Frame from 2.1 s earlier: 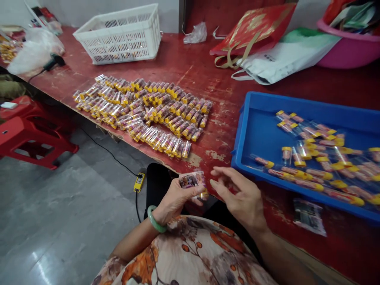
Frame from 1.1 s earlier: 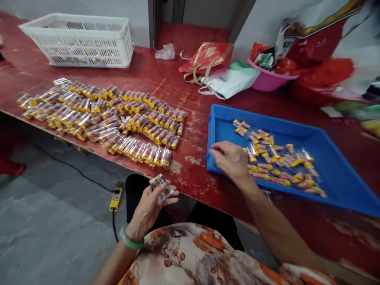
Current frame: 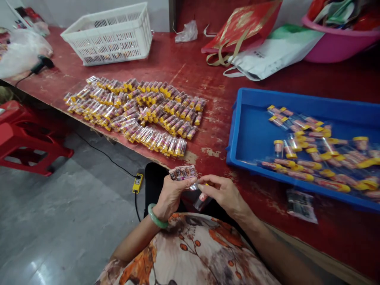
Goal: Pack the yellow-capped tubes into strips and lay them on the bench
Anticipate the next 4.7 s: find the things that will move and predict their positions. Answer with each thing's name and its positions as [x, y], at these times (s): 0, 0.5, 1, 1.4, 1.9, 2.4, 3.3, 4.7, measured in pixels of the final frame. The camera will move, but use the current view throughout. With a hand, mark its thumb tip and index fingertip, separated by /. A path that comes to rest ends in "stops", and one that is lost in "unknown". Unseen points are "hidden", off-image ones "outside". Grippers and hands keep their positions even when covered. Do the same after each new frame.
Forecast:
stack of printed label sleeves: [183, 173] [180, 172] [184, 176] [183, 177] [187, 178] [184, 177] [192, 184] [195, 188]
yellow-capped tube: [202, 197] [213, 193] [216, 200] [217, 203] [215, 197] [210, 199] [207, 186] [209, 187]
left hand: [197, 179]/[192, 173] [191, 174]/[187, 169] [192, 174]/[188, 171] [194, 174]/[189, 172] [199, 177]/[196, 174] [195, 178]/[195, 174] [210, 192]/[207, 186] [212, 197]/[210, 193]
right hand: [200, 185]/[197, 186] [215, 185]/[213, 186] [221, 204]/[221, 199] [221, 208]/[224, 204] [218, 207]/[223, 204] [210, 206]/[219, 205] [209, 197]/[216, 185] [217, 201]/[212, 195]

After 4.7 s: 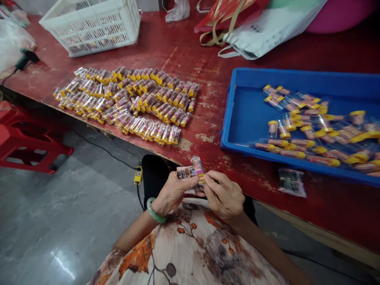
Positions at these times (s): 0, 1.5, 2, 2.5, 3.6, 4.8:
stack of printed label sleeves: [186, 173] [154, 165] [174, 159] [189, 153] [183, 156] [185, 157]
yellow-capped tube: [199, 170] [154, 92] hidden hidden hidden hidden
yellow-capped tube: [273, 128] [273, 128] [272, 124] [258, 147] [219, 161] [217, 174]
left hand: [202, 178]/[201, 176] [158, 161]/[162, 159] [184, 157]/[182, 156] [201, 154]/[196, 150] [193, 155]/[191, 154] [194, 156]/[190, 153]
right hand: [207, 183]/[201, 177] [149, 91]/[155, 91] [266, 120]/[272, 122] [257, 147]/[253, 137] [211, 162]/[213, 154] [221, 178]/[225, 173]

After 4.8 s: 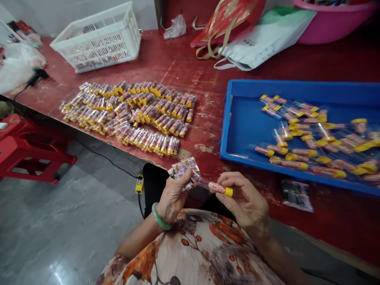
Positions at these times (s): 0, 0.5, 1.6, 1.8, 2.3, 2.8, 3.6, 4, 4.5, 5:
stack of printed label sleeves: [184, 170] [181, 173] [182, 172] [183, 172] [185, 177] [182, 175] [179, 176] stops
yellow-capped tube: [216, 188] [206, 186] [207, 190] [213, 195] [203, 193] [216, 193] [201, 190] [213, 196] [205, 194] [201, 191]
left hand: [192, 170]/[189, 165] [192, 172]/[189, 168] [190, 170]/[190, 170] [192, 172]/[189, 171] [194, 176]/[192, 173] [192, 173]/[190, 172] [188, 174]/[190, 173] [186, 172]/[186, 172] [188, 174]/[188, 172] [190, 178]/[191, 177]
right hand: [219, 193]/[223, 188] [209, 196]/[212, 191] [213, 200]/[212, 198] [218, 191]/[215, 188] [205, 185]/[204, 188] [221, 198]/[219, 191] [208, 204]/[204, 200] [213, 202]/[210, 203] [211, 214]/[202, 205] [204, 202]/[204, 199]

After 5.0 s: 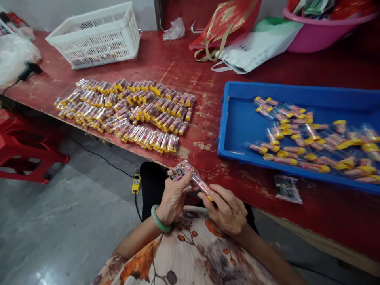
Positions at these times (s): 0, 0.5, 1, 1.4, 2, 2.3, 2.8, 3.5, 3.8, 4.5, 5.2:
stack of printed label sleeves: [179, 171] [180, 175] [186, 178] [189, 182] [187, 181] [187, 182] [183, 179] [154, 176] [154, 172] [183, 162] [178, 170]
yellow-capped tube: [201, 184] [199, 180] [202, 180] [203, 181] [201, 180] [200, 181] [195, 177] [156, 95] [154, 89] hidden hidden
yellow-capped tube: [265, 112] [265, 112] [265, 112] [265, 112] [265, 112] [265, 112] [265, 112] [265, 112] [265, 112] [262, 107] [197, 168]
left hand: [191, 172]/[191, 172] [200, 181]/[196, 178] [204, 186]/[204, 180] [208, 192]/[206, 187] [204, 187]/[204, 185] [205, 190]/[204, 187] [201, 186]/[201, 186] [158, 171]/[164, 171] [158, 167]/[163, 167] [193, 162]/[189, 161] [192, 172]/[194, 169]
right hand: [204, 195]/[205, 192] [204, 195]/[203, 192] [206, 192]/[209, 179] [207, 188]/[207, 179] [211, 191]/[205, 184] [210, 192]/[203, 186] [206, 182]/[203, 170] [151, 85]/[153, 88] [146, 87]/[149, 86] [256, 110]/[257, 110] [192, 168]/[194, 164]

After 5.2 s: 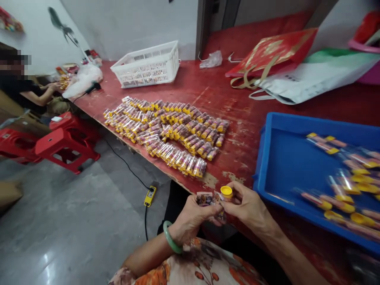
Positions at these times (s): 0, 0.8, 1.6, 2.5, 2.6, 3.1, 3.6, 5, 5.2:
stack of printed label sleeves: [207, 199] [196, 204] [198, 193] [200, 196] [199, 196] [197, 194] [205, 204] [205, 208] [198, 203]
yellow-capped tube: [224, 199] hidden [238, 222] [233, 222] [228, 216] [216, 202] [223, 206] [221, 206] [216, 201]
left hand: [225, 208]/[226, 204] [211, 208]/[212, 208] [212, 193]/[209, 193] [214, 196]/[212, 195] [214, 197]/[213, 195] [215, 203]/[214, 198] [223, 215]/[221, 208] [226, 220]/[223, 212] [218, 216]/[218, 209]

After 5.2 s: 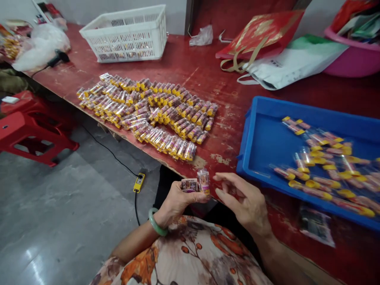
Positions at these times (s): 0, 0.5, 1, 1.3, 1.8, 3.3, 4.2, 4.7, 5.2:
stack of printed label sleeves: [189, 185] [164, 169] [170, 179] [185, 175] [206, 175] [194, 178] [193, 178] [187, 176] [189, 180]
yellow-capped tube: [204, 182] [184, 137] [191, 114] hidden hidden hidden hidden hidden hidden
yellow-capped tube: [283, 173] [283, 173] [283, 173] [283, 173] [299, 176] [217, 194] [207, 188] [207, 189] [213, 193]
left hand: [209, 196]/[208, 189] [177, 167]/[179, 166] [173, 172]/[179, 172] [193, 174]/[193, 174] [220, 178]/[213, 172] [206, 175]/[201, 173] [205, 179]/[201, 175] [198, 175]/[196, 173] [197, 174]/[196, 173]
right hand: [216, 189]/[213, 178] [183, 133]/[186, 130] [188, 111]/[194, 114] [278, 155]/[275, 154] [296, 168]/[289, 161] [221, 201]/[217, 195] [213, 201]/[207, 195] [209, 200]/[205, 196] [214, 196]/[212, 190]

